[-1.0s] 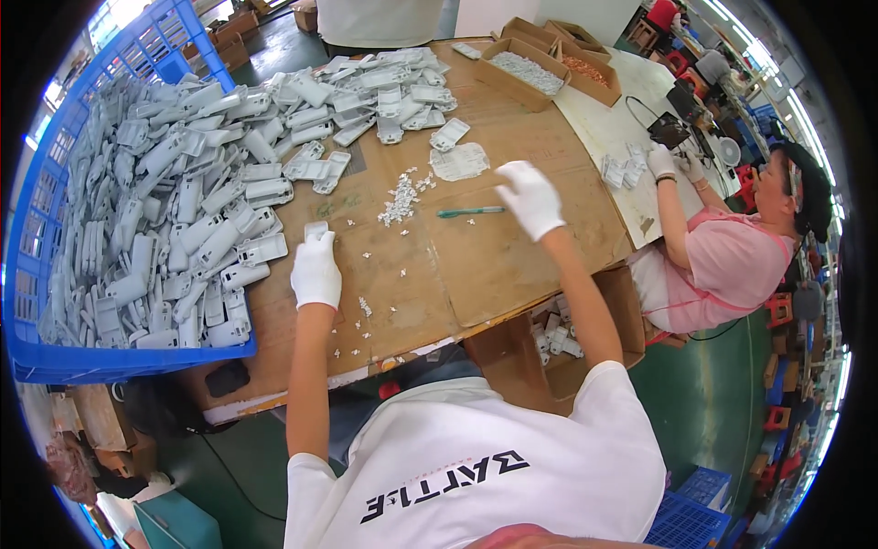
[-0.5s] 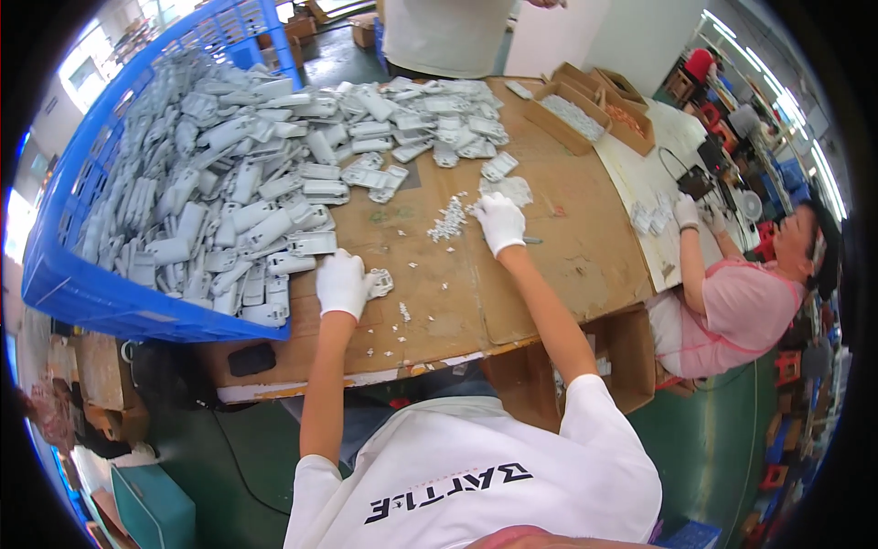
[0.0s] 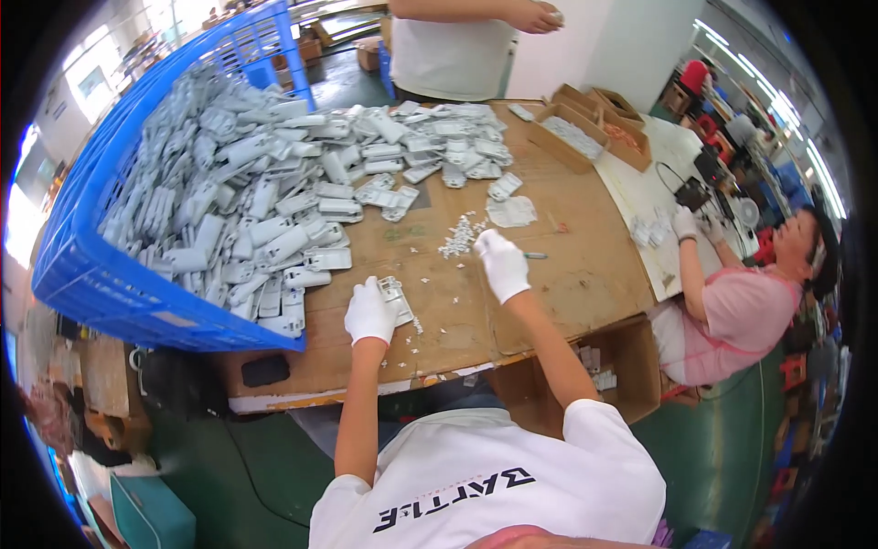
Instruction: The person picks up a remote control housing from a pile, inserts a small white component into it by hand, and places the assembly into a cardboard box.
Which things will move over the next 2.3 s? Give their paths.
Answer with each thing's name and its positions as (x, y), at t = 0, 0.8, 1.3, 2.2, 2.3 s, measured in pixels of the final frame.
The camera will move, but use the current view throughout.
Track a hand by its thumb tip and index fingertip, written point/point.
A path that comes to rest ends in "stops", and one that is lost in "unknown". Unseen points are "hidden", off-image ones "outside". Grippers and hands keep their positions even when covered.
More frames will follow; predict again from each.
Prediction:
white remote control housing: (395, 301) (419, 298) (452, 312) (462, 318) (462, 318)
small white plastic component: (477, 243) (486, 271) (491, 289) hidden hidden
left hand: (397, 301)/(377, 283) (407, 298)/(405, 279) (443, 314)/(435, 282) (457, 310)/(453, 296) (458, 310)/(454, 296)
right hand: (479, 245)/(486, 245) (495, 292)/(498, 293) (489, 292)/(490, 289) (467, 308)/(459, 291) (467, 309)/(459, 291)

